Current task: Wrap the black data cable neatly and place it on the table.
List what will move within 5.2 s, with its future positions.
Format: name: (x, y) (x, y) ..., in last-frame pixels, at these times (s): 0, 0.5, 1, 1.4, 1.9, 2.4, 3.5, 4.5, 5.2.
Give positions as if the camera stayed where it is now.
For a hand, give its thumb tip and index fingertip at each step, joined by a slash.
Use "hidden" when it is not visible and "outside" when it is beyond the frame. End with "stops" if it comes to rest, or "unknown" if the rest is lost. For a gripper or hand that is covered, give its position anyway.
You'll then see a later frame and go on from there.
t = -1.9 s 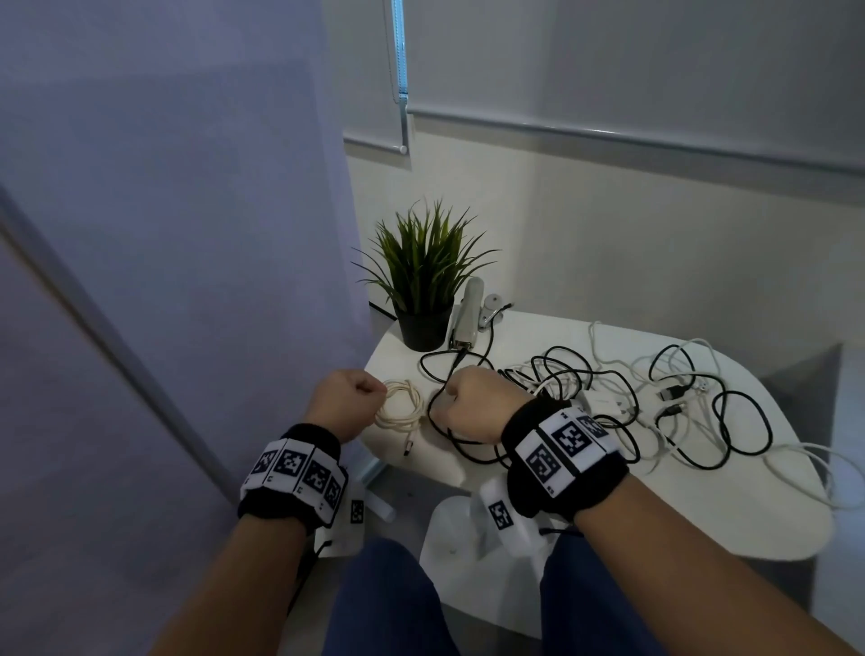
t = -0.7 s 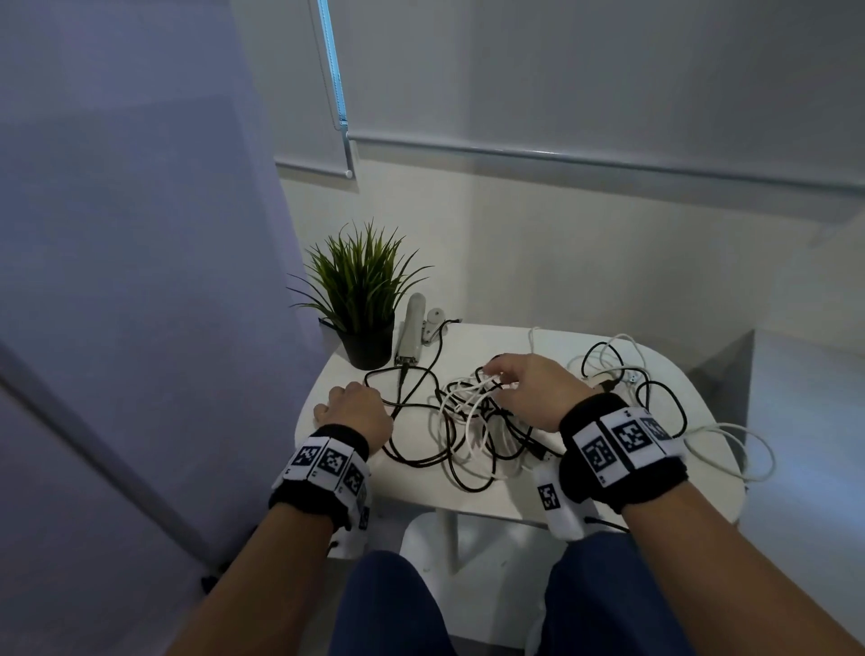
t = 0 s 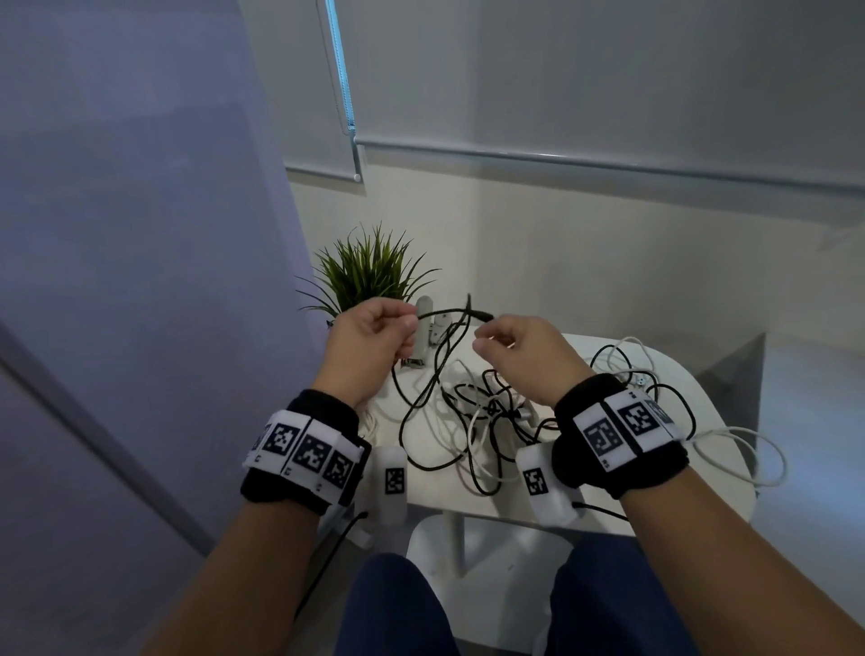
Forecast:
black data cable: (439, 354) (455, 337) (506, 289) (510, 284) (526, 271) (514, 288) (516, 313) (539, 287) (589, 274)
left hand: (408, 318)/(416, 311) (421, 331)/(422, 326) (388, 444)/(387, 424) (489, 411)/(482, 366) (502, 373)/(503, 385) (470, 244)/(476, 241) (452, 271)/(472, 275) (517, 334)/(535, 330) (568, 259)/(577, 272)
right hand: (476, 335)/(473, 336) (504, 302)/(499, 305) (560, 238)/(549, 251) (554, 219)/(547, 236) (596, 241)/(588, 267) (540, 306)/(534, 317) (560, 323)/(535, 281) (637, 220)/(626, 234) (594, 258)/(568, 299)

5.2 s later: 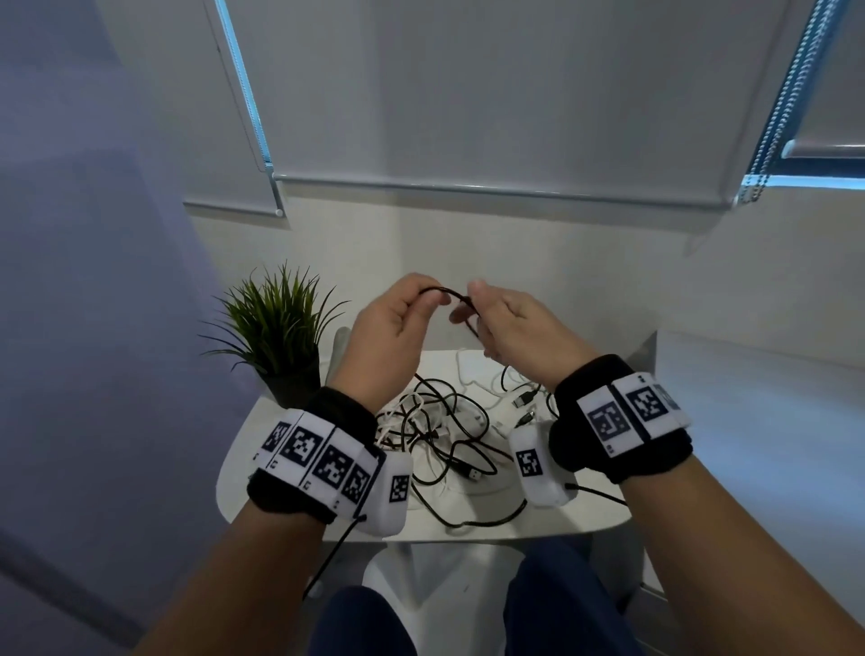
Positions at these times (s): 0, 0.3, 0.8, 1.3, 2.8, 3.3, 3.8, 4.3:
black data cable: (457, 300) (490, 294) (511, 324) (480, 314) (449, 342) (497, 296) (500, 298) (488, 337)
left hand: (440, 288)/(452, 298) (419, 312)/(438, 304) (489, 384)/(496, 390) (464, 317)/(459, 339) (404, 270)/(412, 277) (463, 373)/(478, 371) (448, 327)/(459, 337) (441, 405)/(434, 378)
right hand: (466, 284)/(452, 323) (516, 261)/(512, 306) (508, 271)/(488, 276) (497, 271)/(507, 314) (453, 309)/(472, 351) (479, 276)/(470, 270) (491, 311)/(485, 321) (505, 304)/(506, 338)

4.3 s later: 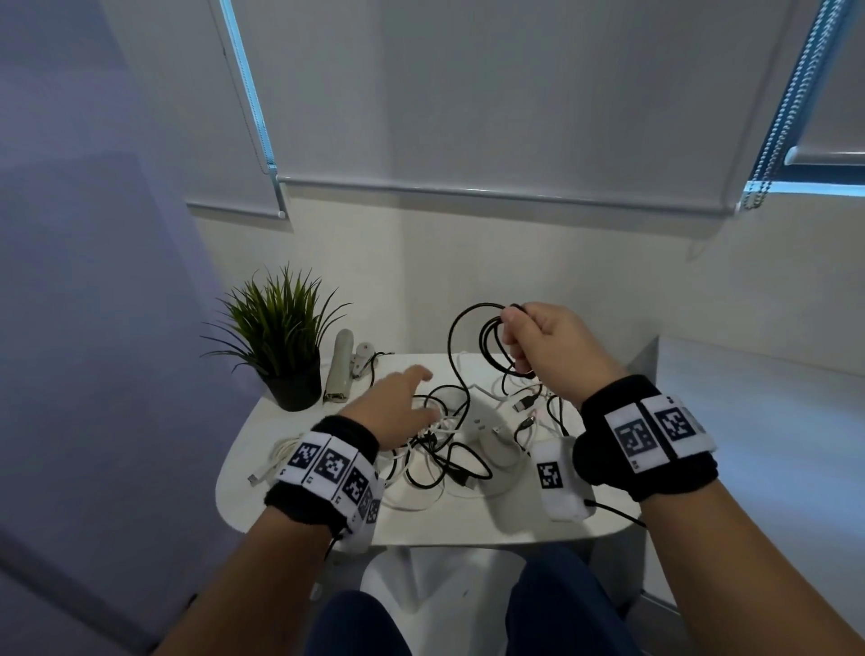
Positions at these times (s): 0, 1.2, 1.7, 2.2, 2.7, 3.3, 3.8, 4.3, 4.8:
black data cable: (489, 341) (535, 292) (461, 373) (473, 372) (502, 337) (514, 320) (530, 321) (489, 389) (478, 401)
left hand: (441, 409)/(434, 381) (409, 319)/(422, 308) (446, 327)/(452, 324) (435, 383)/(420, 370) (404, 392)/(414, 391) (421, 399)/(396, 414) (400, 377)/(398, 388) (416, 372)/(410, 380) (434, 377)/(429, 383)
right hand: (506, 308)/(507, 342) (558, 285)/(546, 303) (448, 399)/(464, 396) (452, 366)/(458, 385) (482, 329)/(478, 337) (493, 309)/(489, 318) (516, 312)/(512, 317) (464, 375)/(482, 390) (451, 393)/(481, 396)

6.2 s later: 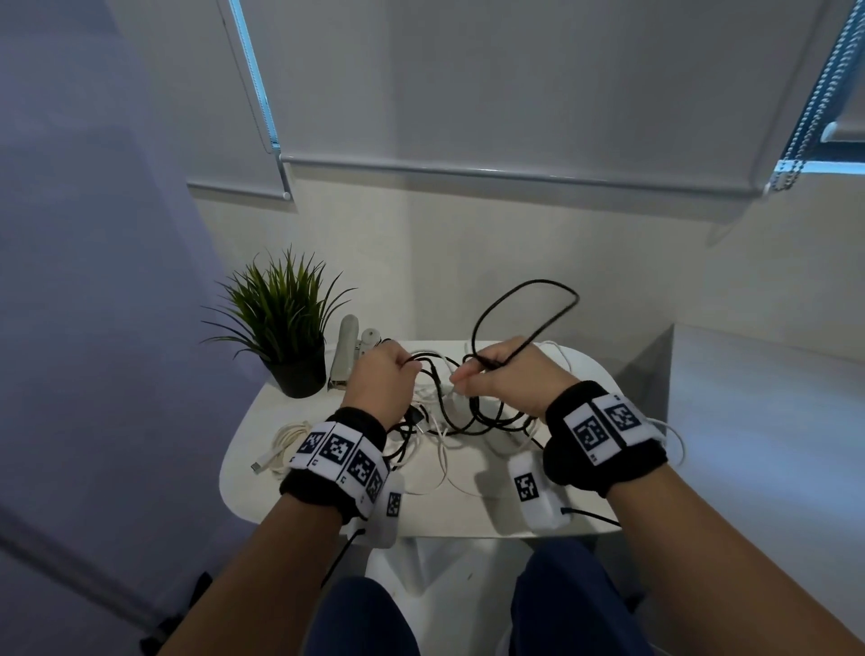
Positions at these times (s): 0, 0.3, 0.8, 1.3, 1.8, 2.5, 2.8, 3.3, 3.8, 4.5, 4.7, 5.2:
black data cable: (495, 371) (487, 382) (492, 386) (490, 388) (492, 389) (496, 379) (496, 365) (494, 364) (475, 362) (468, 382) (472, 368) (502, 339)
left hand: (416, 357)/(411, 366) (443, 363)/(441, 369) (430, 385)/(427, 360) (417, 380)/(419, 381) (416, 373)/(425, 357) (404, 374)/(412, 369) (433, 380)/(422, 376) (432, 310)/(423, 288) (447, 352)/(448, 350) (463, 316)/(467, 294) (400, 305)/(408, 294) (423, 316)/(423, 266)
right hand: (453, 383)/(455, 381) (450, 389)/(465, 397) (475, 358)/(483, 372) (471, 366)/(474, 377) (466, 364)/(468, 374) (481, 351)/(477, 355) (486, 328)/(487, 334) (461, 326)/(473, 345) (444, 365)/(450, 346) (441, 368)/(443, 366) (480, 317)/(467, 336) (509, 296)/(489, 299)

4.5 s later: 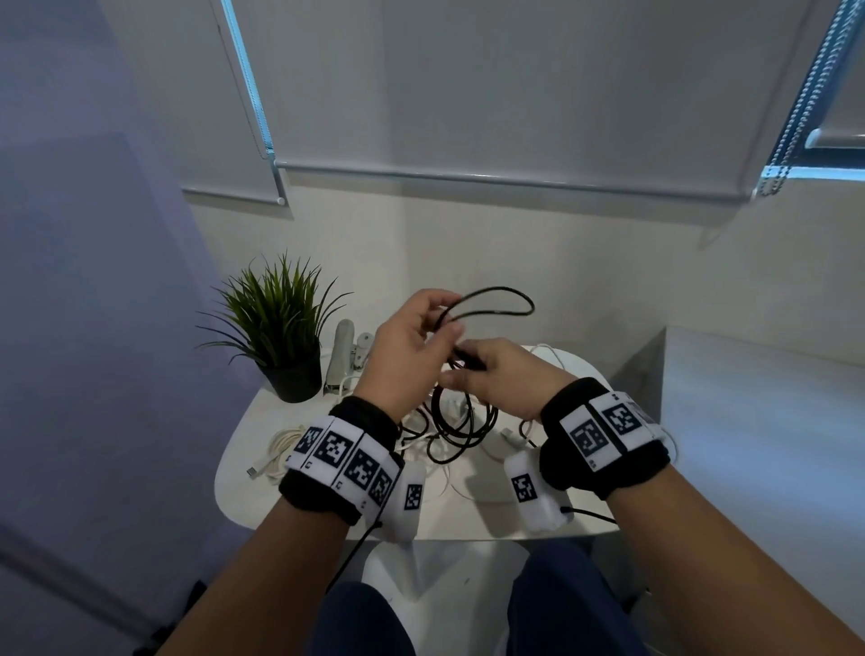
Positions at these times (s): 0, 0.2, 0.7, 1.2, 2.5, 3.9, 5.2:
black data cable: (464, 385) (468, 372) (497, 343) (507, 333) (485, 314) (503, 305) (523, 268)
left hand: (459, 320)/(462, 298) (396, 310)/(403, 299) (418, 321)/(418, 271) (460, 334)/(440, 289) (443, 277)/(444, 290) (473, 342)/(486, 335) (455, 352)/(474, 365)
right hand: (436, 372)/(439, 369) (475, 321)/(462, 340) (503, 300)/(484, 304) (491, 296)/(483, 326) (487, 285)/(516, 333) (513, 259)/(517, 304) (559, 221)/(528, 257)

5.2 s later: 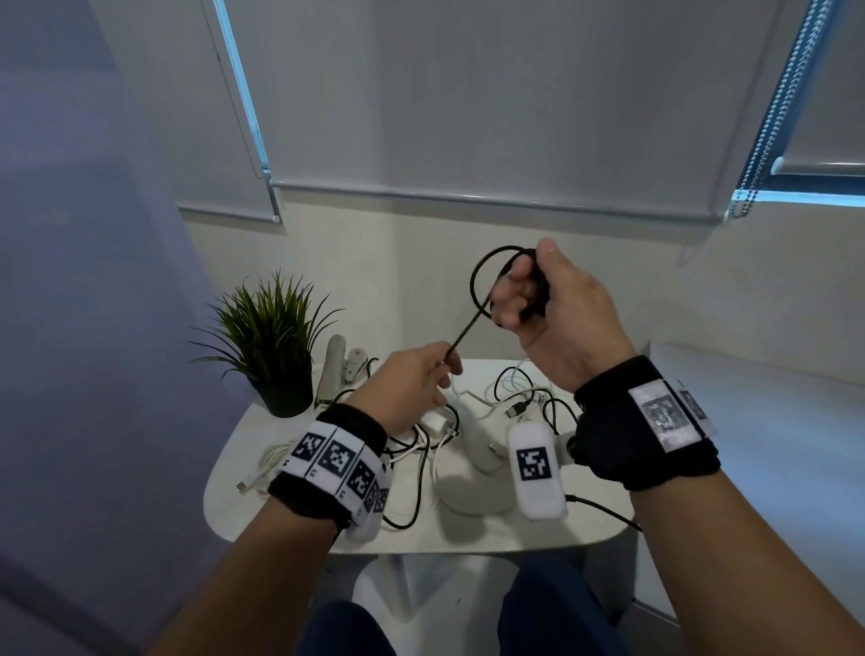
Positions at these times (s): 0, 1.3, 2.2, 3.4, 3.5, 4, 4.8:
black data cable: (506, 285) (506, 299) (481, 347) (461, 345) (459, 353) (504, 300) (473, 351)
left hand: (443, 366)/(460, 378) (455, 366)/(469, 362) (423, 330)/(425, 333) (437, 308)/(445, 308) (437, 316)/(451, 311) (461, 393)/(472, 395) (450, 328)/(475, 348)
right hand: (537, 242)/(508, 275) (528, 260)/(505, 293) (461, 343)/(495, 372) (451, 335)/(467, 371) (451, 334)/(472, 367) (498, 280)/(476, 286) (459, 330)/(457, 340)

